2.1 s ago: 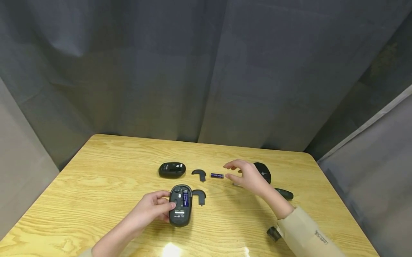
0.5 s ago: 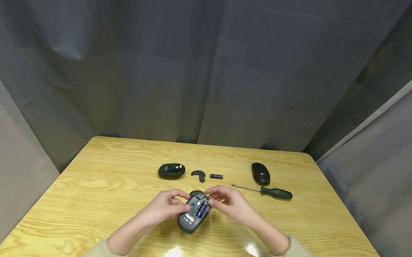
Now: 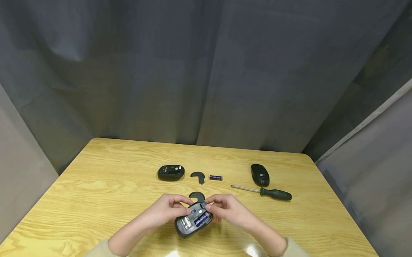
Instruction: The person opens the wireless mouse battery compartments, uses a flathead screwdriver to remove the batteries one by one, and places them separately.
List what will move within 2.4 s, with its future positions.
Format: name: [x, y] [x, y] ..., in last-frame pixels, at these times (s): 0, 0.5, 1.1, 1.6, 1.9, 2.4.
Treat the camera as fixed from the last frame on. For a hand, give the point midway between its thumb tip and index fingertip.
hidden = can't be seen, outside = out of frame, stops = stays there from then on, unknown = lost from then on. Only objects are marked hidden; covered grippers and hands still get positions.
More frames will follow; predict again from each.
black wireless mouse: [194, 219] [194, 218] [197, 209] [194, 210] [194, 210] [189, 206]
blue AA battery: [202, 219] [202, 220] [204, 213] [200, 214] [200, 214] [195, 210]
right hand: [210, 204] [211, 206] [216, 201] [213, 204] [214, 203] [225, 193]

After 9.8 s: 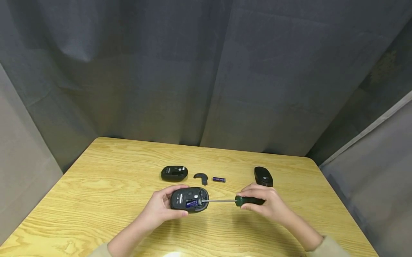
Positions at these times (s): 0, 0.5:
black wireless mouse: [190, 200] [197, 204]
blue AA battery: [193, 203] [201, 208]
left hand: [195, 198] [202, 202]

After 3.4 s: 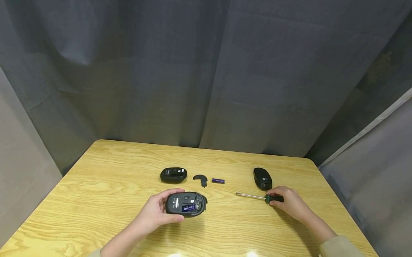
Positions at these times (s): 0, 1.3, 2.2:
right hand: [272, 196] [264, 185] [237, 192]

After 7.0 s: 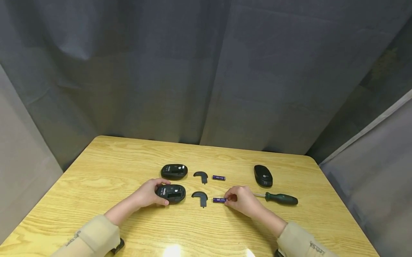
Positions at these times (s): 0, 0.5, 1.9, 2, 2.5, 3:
left hand: [177, 191] [176, 191] [173, 185] [173, 183] [183, 172] [203, 162]
right hand: [231, 199] [230, 199] [235, 195] [237, 193] [250, 183] [264, 168]

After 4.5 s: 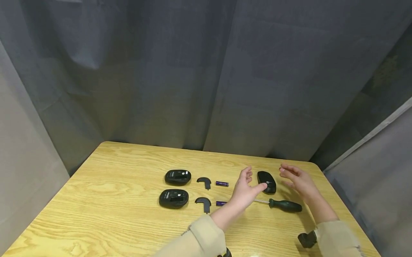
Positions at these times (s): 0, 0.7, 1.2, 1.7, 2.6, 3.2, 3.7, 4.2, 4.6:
black wireless mouse with white logo: [267, 182] [267, 182] [267, 182] [267, 182] [267, 182] [269, 174] [267, 165] [265, 160] [262, 163]
left hand: [263, 173] [263, 177] [261, 180] [263, 180] [270, 184] [273, 179] [269, 172] [265, 168] [259, 170]
right hand: [285, 166] [282, 173] [280, 175] [279, 177] [277, 176] [280, 169] [279, 161] stops

